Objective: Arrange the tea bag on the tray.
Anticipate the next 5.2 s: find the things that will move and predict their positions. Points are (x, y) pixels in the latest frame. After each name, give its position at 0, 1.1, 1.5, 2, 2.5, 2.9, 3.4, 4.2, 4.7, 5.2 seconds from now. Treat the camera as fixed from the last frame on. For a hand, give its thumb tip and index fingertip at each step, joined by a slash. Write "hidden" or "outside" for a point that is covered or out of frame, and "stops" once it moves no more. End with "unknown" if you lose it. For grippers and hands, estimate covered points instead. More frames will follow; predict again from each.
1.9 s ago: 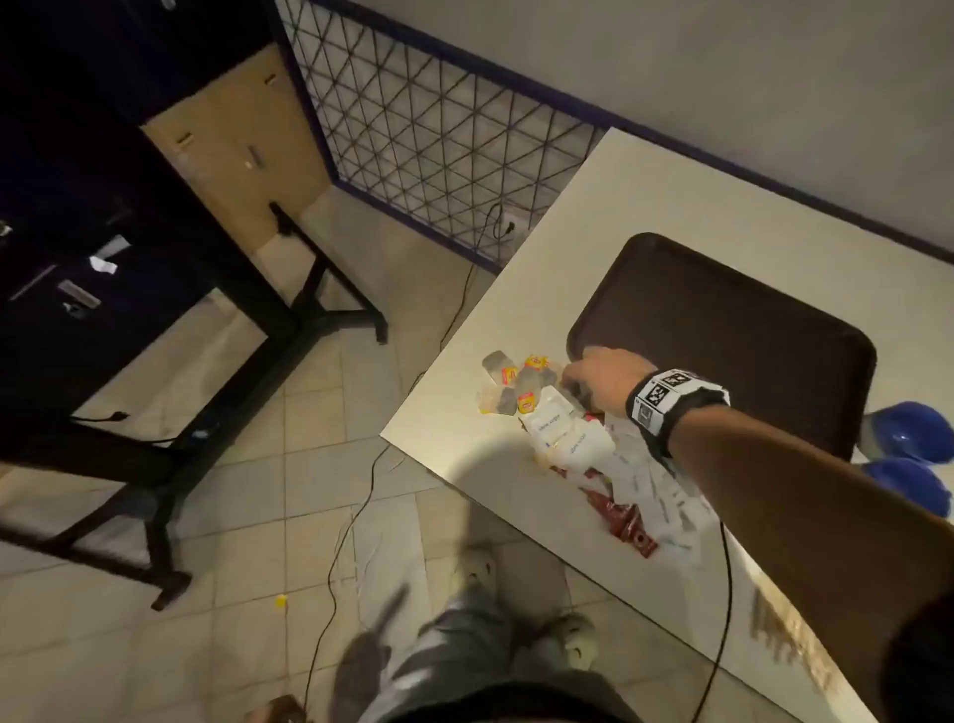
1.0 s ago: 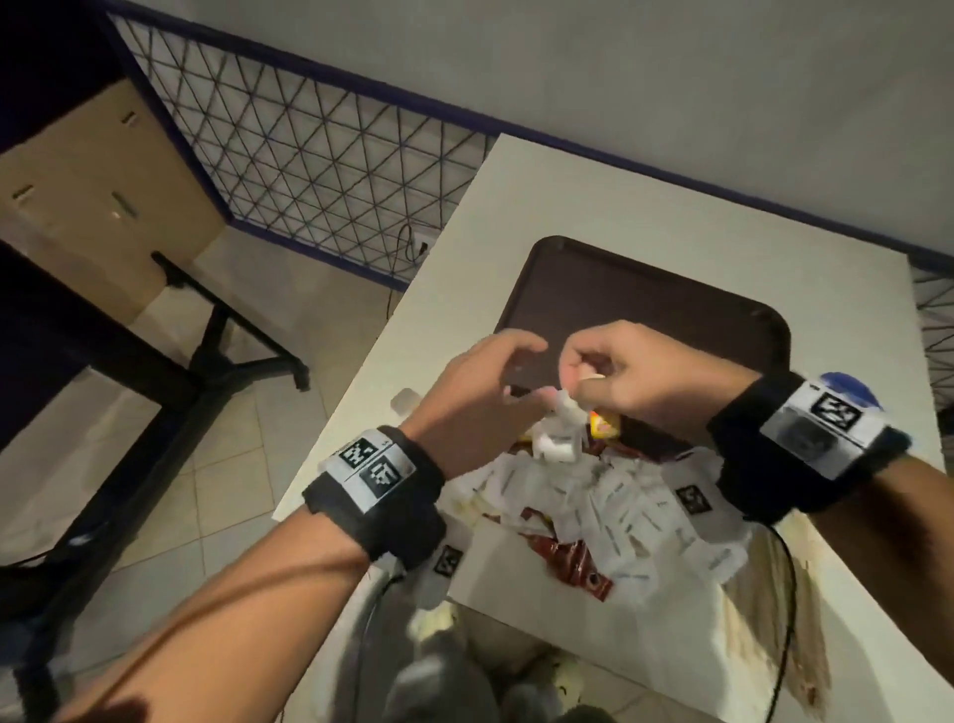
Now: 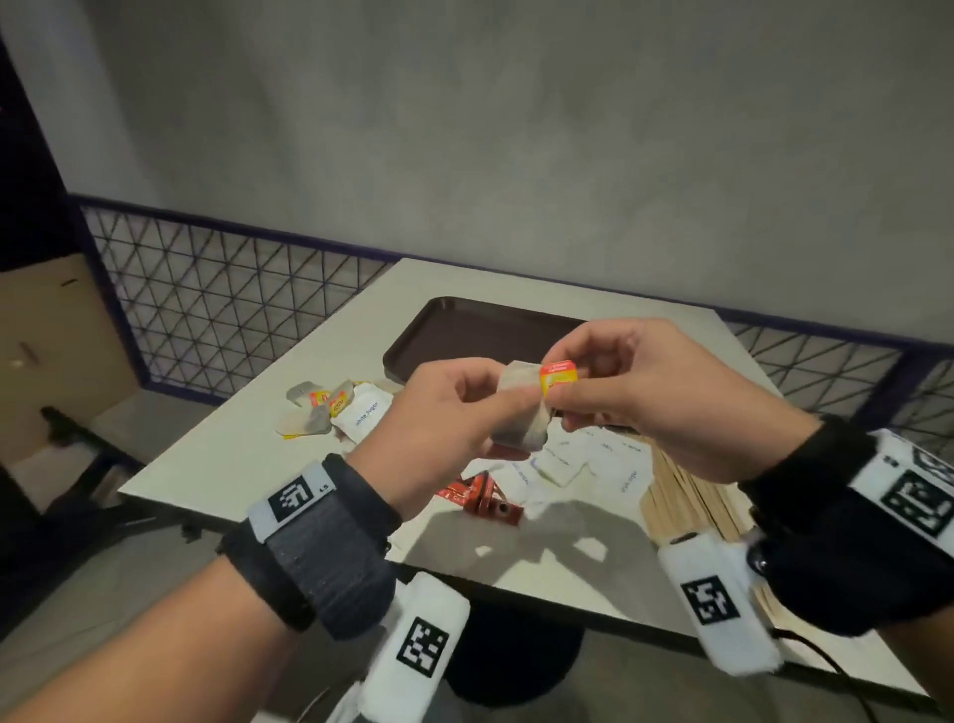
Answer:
tea bag with yellow tag: (525, 401) (539, 390) (532, 344) (441, 215) (424, 247) (429, 260) (433, 260) (440, 249) (443, 256) (437, 260)
left hand: (533, 391)/(541, 403) (530, 355)/(537, 394) (506, 303)/(522, 320) (445, 203)/(467, 212) (441, 244)/(448, 248) (443, 255)/(457, 264) (450, 268)/(462, 261) (460, 274)/(459, 267) (461, 272)/(468, 279) (456, 271)/(457, 268)
right hand: (548, 398)/(542, 380) (535, 399)/(541, 388) (527, 436)/(525, 432) (488, 285)/(474, 285) (466, 233)/(463, 229) (457, 256)/(451, 236) (454, 254)/(455, 245) (463, 247)/(469, 243) (469, 255)/(469, 251) (463, 257)/(463, 247)

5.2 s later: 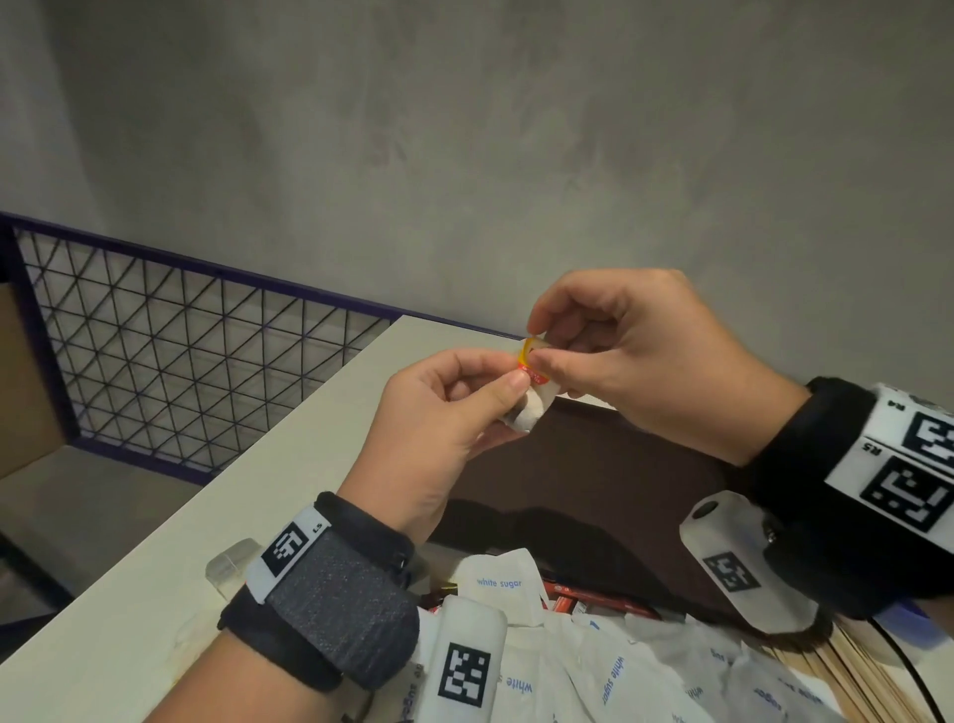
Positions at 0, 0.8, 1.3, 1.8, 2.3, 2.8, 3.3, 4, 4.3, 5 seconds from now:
tea bag with yellow tag: (531, 398) (478, 386) (469, 384) stops
tea bag with yellow tag: hidden hidden hidden hidden hidden (320, 520) (529, 433) (589, 486) (587, 507) (588, 493)
left hand: (523, 382)/(523, 377) (349, 321)/(350, 326) (343, 324)/(339, 335) (331, 307)/(327, 312) (213, 399)/(219, 405) (292, 539)/(272, 517) (493, 435)/(490, 413) (577, 483)/(598, 496) (577, 467)/(578, 474) (586, 466)/(585, 446)
right hand: (533, 359)/(538, 344) (479, 376)/(483, 376) (476, 376)/(476, 371) (417, 389)/(429, 390) (246, 577)/(317, 549) (308, 532)/(313, 495) (534, 431)/(543, 398) (634, 455)/(607, 438) (597, 490)/(592, 469) (610, 474)/(602, 469)

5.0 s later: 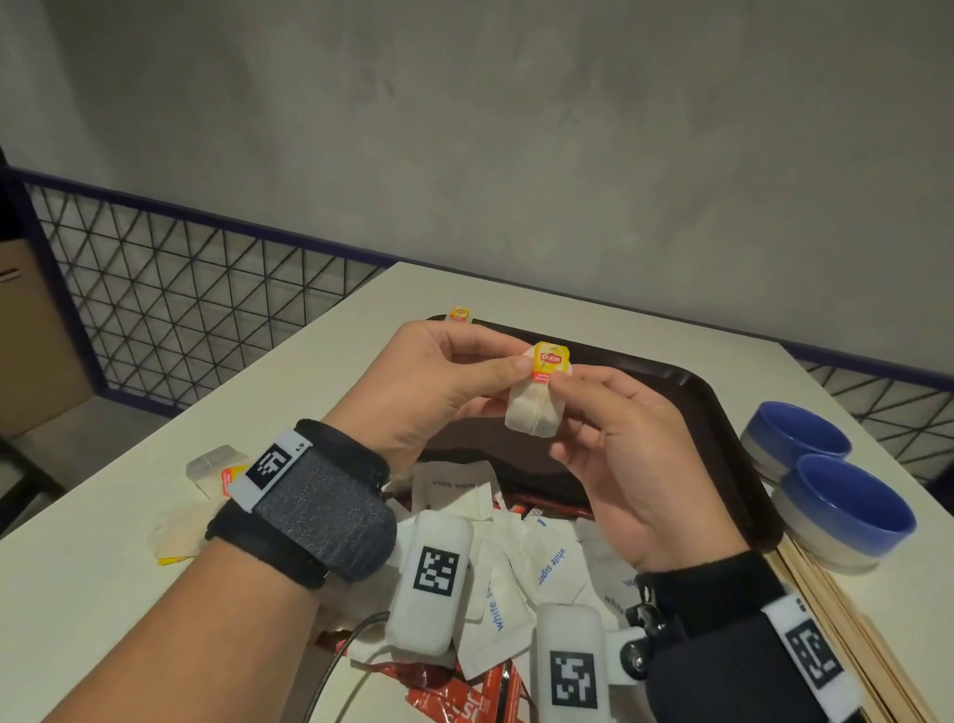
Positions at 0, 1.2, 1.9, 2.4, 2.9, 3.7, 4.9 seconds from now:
tea bag with yellow tag: (537, 400) (456, 329) (454, 325) stops
tea bag with yellow tag: hidden hidden hidden hidden (346, 435) (546, 356) (581, 431)
tea bag with yellow tag: hidden hidden hidden hidden (353, 399) (575, 363) (491, 429)
left hand: (527, 367)/(534, 355) (295, 248)/(298, 252) (202, 218)/(198, 223) (129, 246)/(124, 253) (286, 291)/(290, 297) (552, 352)/(559, 357) (569, 373)/(546, 410)
right hand: (555, 378)/(548, 374) (461, 326)/(463, 317) (314, 391)/(318, 394) (260, 502)/(294, 471) (351, 432)/(353, 408) (565, 377)/(551, 357) (665, 340)/(661, 301)

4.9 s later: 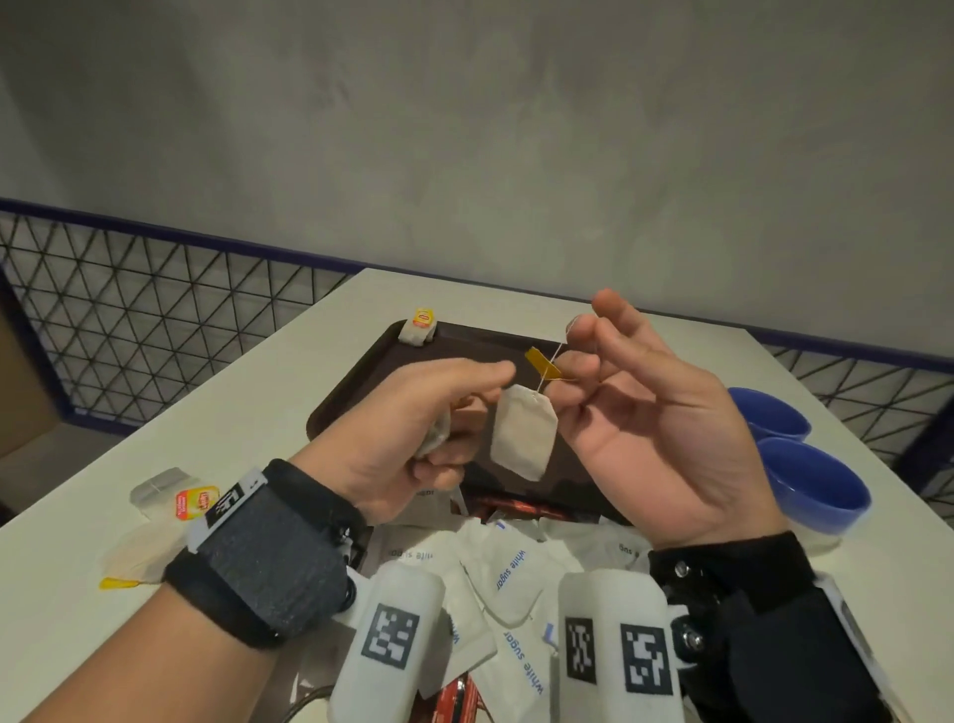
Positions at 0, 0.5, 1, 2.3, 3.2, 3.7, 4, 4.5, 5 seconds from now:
tea bag with yellow tag: (523, 431) (514, 397) (497, 380) (473, 380) (439, 344) (435, 337) (417, 331) (423, 335) (474, 365)
tea bag with yellow tag: (434, 434) (426, 435) (423, 418) (403, 414) (397, 405) (387, 399) (365, 385) (384, 392) hidden
left hand: (511, 372)/(489, 411) (510, 391)/(501, 400) (489, 361)/(494, 367) (475, 340)/(481, 362) (428, 309)/(442, 318) (412, 303)/(422, 325) (389, 292)/(432, 308) (393, 292)/(422, 317) (489, 347)/(472, 372)
right hand: (599, 333)/(593, 294) (554, 362)/(537, 337) (509, 380)/(492, 377) (512, 386)/(502, 393) (466, 414)/(465, 418) (491, 432)/(501, 462) (525, 405)/(521, 425) (467, 388)/(469, 413) (509, 355)/(494, 364)

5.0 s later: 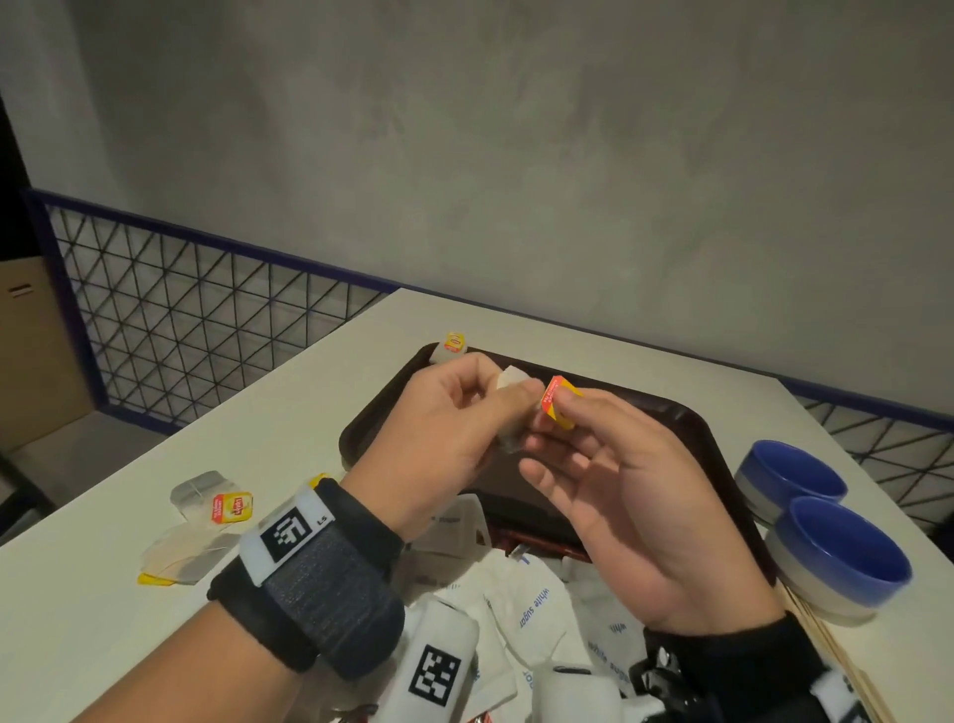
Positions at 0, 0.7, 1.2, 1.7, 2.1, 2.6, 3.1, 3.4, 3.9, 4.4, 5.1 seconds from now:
tea bag with yellow tag: (516, 400) (545, 418) (532, 421) (544, 423) (532, 425) (529, 440) (530, 424) (544, 418) (546, 429) (548, 433) (540, 423)
left hand: (530, 383)/(512, 405) (530, 430)/(566, 424) (536, 393)/(547, 420) (525, 407)/(536, 418) (531, 402)/(527, 423) (532, 395)/(538, 427) (538, 427)/(529, 382) (538, 430)/(516, 405) (540, 424)/(545, 420) (541, 432)/(549, 428) (528, 414)/(538, 415)
right hand: (553, 394)/(537, 401) (543, 413)/(534, 416) (565, 404)/(566, 388) (605, 386)/(583, 375) (602, 390)/(571, 395) (557, 425)/(560, 394) (559, 410)/(580, 373) (571, 402)/(592, 374) (567, 408)/(590, 379) (557, 411)/(587, 378) (562, 410)/(550, 411)

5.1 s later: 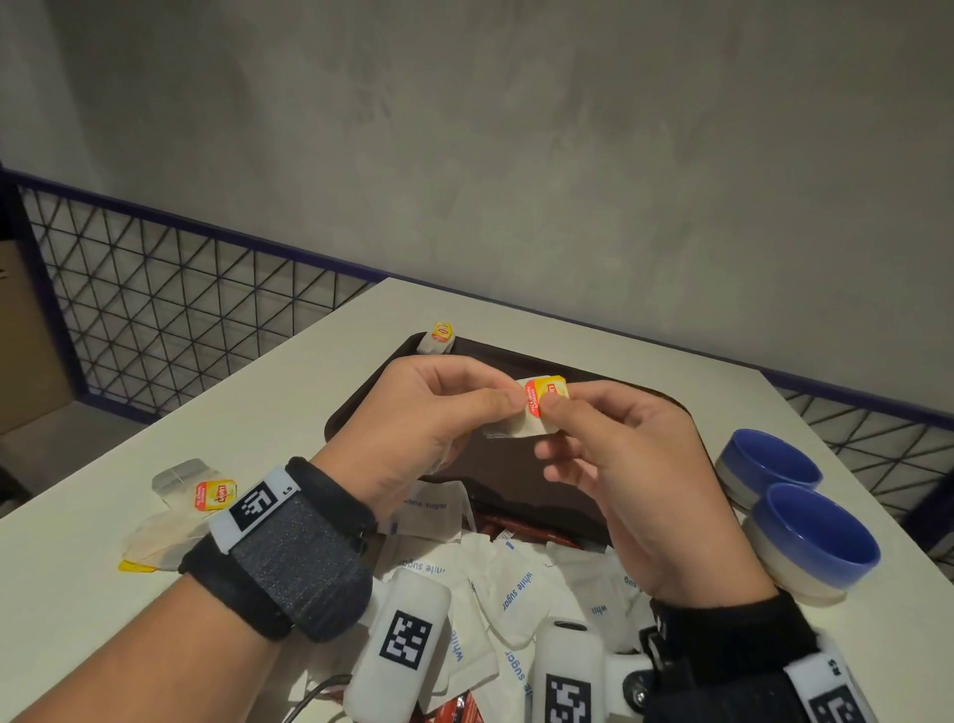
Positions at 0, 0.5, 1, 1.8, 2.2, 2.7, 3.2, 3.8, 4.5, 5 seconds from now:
tea bag with yellow tag: (525, 410) (493, 479) (476, 462) (571, 429) (516, 433) (528, 430) (517, 402) (433, 355) (424, 350) (420, 347)
tea bag with yellow tag: hidden (438, 434) (460, 433) (493, 399) (493, 420) (508, 427) (497, 402) (429, 347) (421, 345) (416, 343)
left hand: (512, 401)/(522, 402) (441, 297)/(514, 364) (482, 320)/(543, 395) (492, 378)/(506, 375) (511, 400)/(527, 392) (525, 402)/(542, 394) (519, 374)/(530, 356) (244, 264)/(250, 262) (227, 272)/(227, 271) (212, 271)/(206, 271)
right hand: (546, 398)/(534, 399) (517, 454)/(523, 459) (498, 430)/(489, 428) (595, 412)/(591, 422) (524, 409)/(531, 372) (546, 396)/(551, 380) (525, 363)/(520, 373) (436, 350)/(441, 344) (414, 356)/(440, 349) (412, 342)/(437, 322)

